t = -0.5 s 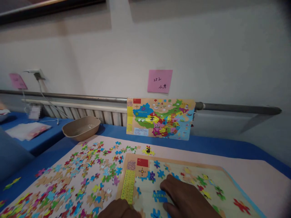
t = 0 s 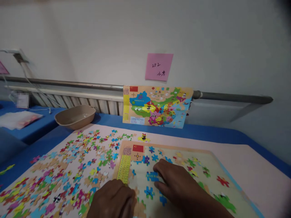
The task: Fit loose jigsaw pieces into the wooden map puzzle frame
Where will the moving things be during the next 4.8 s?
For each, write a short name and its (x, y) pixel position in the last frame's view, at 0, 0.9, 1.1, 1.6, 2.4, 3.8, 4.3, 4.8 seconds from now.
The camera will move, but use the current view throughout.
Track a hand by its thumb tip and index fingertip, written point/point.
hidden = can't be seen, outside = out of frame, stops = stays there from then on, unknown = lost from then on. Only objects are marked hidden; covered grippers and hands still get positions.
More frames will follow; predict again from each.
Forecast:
right hand: (159, 183)/(155, 174) (158, 182)/(155, 174) (158, 181)/(155, 173) (158, 182)/(154, 174) (155, 182)/(153, 174) (179, 155)/(180, 163) (175, 161)/(174, 165) (175, 162)/(176, 166)

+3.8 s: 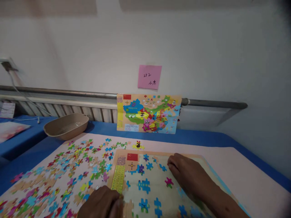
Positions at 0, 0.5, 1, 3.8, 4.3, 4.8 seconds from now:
right hand: (172, 162)/(173, 170) (169, 168)/(168, 173) (169, 170)/(169, 174) (188, 148)/(186, 154) (230, 132)/(220, 135) (253, 131)/(236, 134)

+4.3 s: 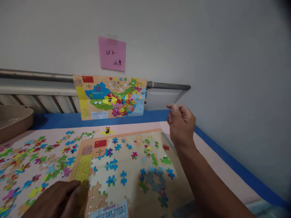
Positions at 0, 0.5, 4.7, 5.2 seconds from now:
right hand: (172, 104)/(167, 108) (182, 100)/(174, 105) unknown

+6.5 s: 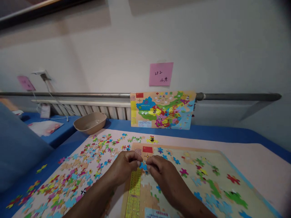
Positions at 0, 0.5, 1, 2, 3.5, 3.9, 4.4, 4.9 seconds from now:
blue jigsaw piece: (144, 166) (144, 169) (146, 162) (139, 152) (148, 162) (146, 164) stops
right hand: (148, 166)/(147, 171) (148, 168)/(148, 173) (150, 159)/(149, 160) (151, 156)/(151, 155) (152, 166)/(148, 161) (150, 167)/(147, 164) stops

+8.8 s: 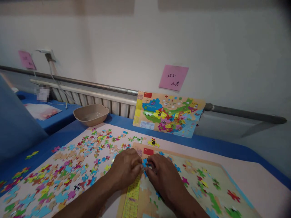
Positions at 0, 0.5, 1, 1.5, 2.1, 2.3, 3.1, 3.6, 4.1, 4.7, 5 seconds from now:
left hand: (138, 165)/(139, 167) (138, 158)/(140, 156) (141, 161)/(141, 157) (142, 157)/(140, 156) (134, 163)/(137, 167) (135, 164)/(137, 169) (136, 165)/(136, 170) stops
right hand: (149, 167)/(148, 166) (150, 162)/(149, 163) (149, 166)/(145, 170) (149, 168)/(143, 165) (150, 170)/(148, 168) (149, 169)/(147, 168) (148, 170)/(146, 168) (149, 170)/(147, 169) (148, 171)/(146, 168) (153, 175)/(146, 176) (152, 174)/(146, 175)

